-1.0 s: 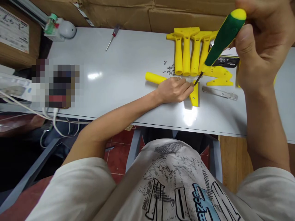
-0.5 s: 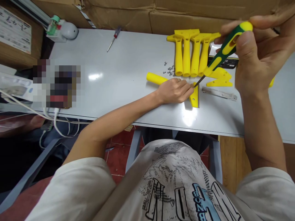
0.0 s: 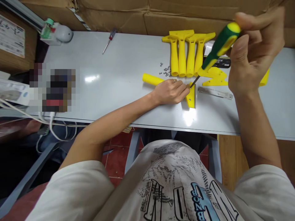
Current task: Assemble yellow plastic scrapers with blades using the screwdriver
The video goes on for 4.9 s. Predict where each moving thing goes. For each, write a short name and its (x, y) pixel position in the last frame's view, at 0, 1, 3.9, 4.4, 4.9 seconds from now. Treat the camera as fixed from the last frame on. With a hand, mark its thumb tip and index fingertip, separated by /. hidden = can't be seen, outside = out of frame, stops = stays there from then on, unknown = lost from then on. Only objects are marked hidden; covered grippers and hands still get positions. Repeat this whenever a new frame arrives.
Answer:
yellow scraper with blade: (174, 87) (168, 89) (172, 88) stops
left hand: (184, 87)/(185, 90) (178, 88)/(181, 88) unknown

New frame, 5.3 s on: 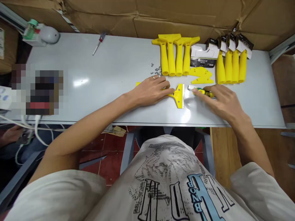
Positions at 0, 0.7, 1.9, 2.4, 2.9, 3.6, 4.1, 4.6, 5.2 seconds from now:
green and yellow screwdriver: (205, 93) (208, 75) (205, 65) (213, 65) (206, 62) (205, 62) (199, 61) (202, 62) (205, 62)
left hand: (169, 95)/(173, 90) (167, 93)/(175, 93) (172, 93)/(179, 89) stops
right hand: (210, 95)/(193, 89) (204, 81)/(221, 53) (187, 84)/(213, 49) (191, 75)/(214, 44) (202, 82)/(230, 51) (205, 77)/(233, 36) (200, 80)/(211, 43) unknown

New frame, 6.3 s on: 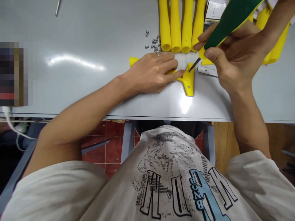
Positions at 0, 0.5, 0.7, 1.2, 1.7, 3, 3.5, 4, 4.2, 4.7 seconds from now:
green and yellow screwdriver: (218, 34) (221, 34) (222, 34) (218, 35) (217, 38) (214, 40) (224, 39) outside outside (196, 89)
yellow scraper with blade: (170, 72) (169, 74) (169, 73) (169, 73) (170, 73) (169, 73) (171, 76) (173, 83) (174, 81) (149, 39)
left hand: (172, 78)/(185, 75) (172, 78)/(185, 74) (174, 78)/(184, 75) (173, 78)/(184, 74) (175, 79)/(182, 74) (175, 79)/(183, 74) (176, 81)/(183, 74) (176, 84)/(183, 77) (179, 84)/(183, 75) (182, 13)/(162, 26)

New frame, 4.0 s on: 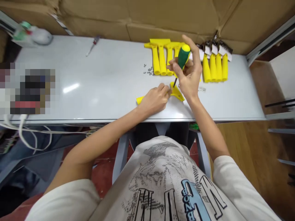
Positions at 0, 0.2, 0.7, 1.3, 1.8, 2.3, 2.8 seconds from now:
green and yellow screwdriver: (209, 54) (225, 46) (178, 97) (180, 93) stops
yellow scraper with blade: (162, 95) (164, 95) (147, 71) (145, 40) (134, 32) (125, 21) (140, 16)
black and white card sleeve: hidden hidden hidden (189, 56) (198, 41) (173, 51) (171, 59)
left hand: (164, 95)/(169, 91) (166, 95)/(169, 90) (160, 58)/(152, 62) (165, 33)/(155, 49) (130, 6)/(138, 36) (110, 0)/(128, 30) (145, 21)/(145, 40)

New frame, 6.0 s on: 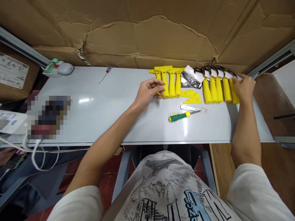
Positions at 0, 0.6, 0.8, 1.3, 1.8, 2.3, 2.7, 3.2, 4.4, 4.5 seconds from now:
green and yellow screwdriver: (183, 115) (183, 115) (183, 115) (183, 115) (183, 115) (183, 115) (183, 115) (183, 115) (179, 120) (175, 121)
stack of card sleeves: (191, 78) (190, 81) (189, 81) (193, 74) (165, 73) (136, 72) (138, 77) (134, 78) stops
flat yellow clamp plates: (191, 97) (191, 97) (191, 97) (191, 97) (191, 97) (191, 98) (191, 100) (189, 99) (190, 88) (190, 88)
stack of metal blades: (193, 109) (193, 109) (193, 109) (193, 109) (193, 109) (193, 109) (193, 109) (193, 109) (189, 108) (189, 105)
left hand: (164, 89)/(163, 86) (164, 88)/(163, 86) (163, 88)/(163, 85) (163, 88)/(163, 86) (145, 69)/(139, 44) (140, 73)/(137, 63) (132, 71)/(131, 71) (123, 72)/(127, 78) (169, 121)/(177, 119) (165, 120)/(171, 120)
right hand: (236, 77)/(238, 74) (191, 89)/(190, 77) (192, 91)/(188, 76) (188, 88)/(193, 79) unknown

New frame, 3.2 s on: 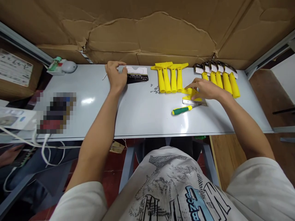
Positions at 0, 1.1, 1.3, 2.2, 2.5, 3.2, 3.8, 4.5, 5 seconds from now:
green and yellow screwdriver: (185, 109) (182, 114) (178, 115) (173, 109) stops
yellow scraper handle: (180, 77) (180, 77) (180, 77) (180, 76) (184, 68) (208, 61) (202, 63) (177, 75) (148, 68)
yellow scraper handle: (161, 79) (161, 79) (161, 79) (161, 79) (161, 79) (166, 75) (166, 79) (164, 82) (164, 82)
yellow scraper handle: (166, 77) (166, 77) (166, 77) (166, 77) (166, 77) (180, 79) (176, 82) stops
flat yellow clamp plates: (190, 94) (192, 81) stops
stack of metal blades: (195, 103) (191, 102) (191, 99) hidden hidden (191, 90) stops
left hand: (126, 68)/(129, 75) (172, 115)/(179, 114) (168, 114)/(174, 114) (174, 101)/(175, 92) (173, 99)/(175, 90) (175, 95)/(175, 88) (172, 97)/(174, 80) (174, 89)/(180, 81) (155, 72)/(151, 68)
right hand: (192, 97)/(186, 89) (195, 105)/(192, 104) (197, 100)/(194, 100) (177, 80)/(177, 72) (181, 79)/(182, 77) (198, 81)/(196, 70) (196, 83)/(192, 71) (177, 97)/(169, 89) (172, 112)/(165, 101)

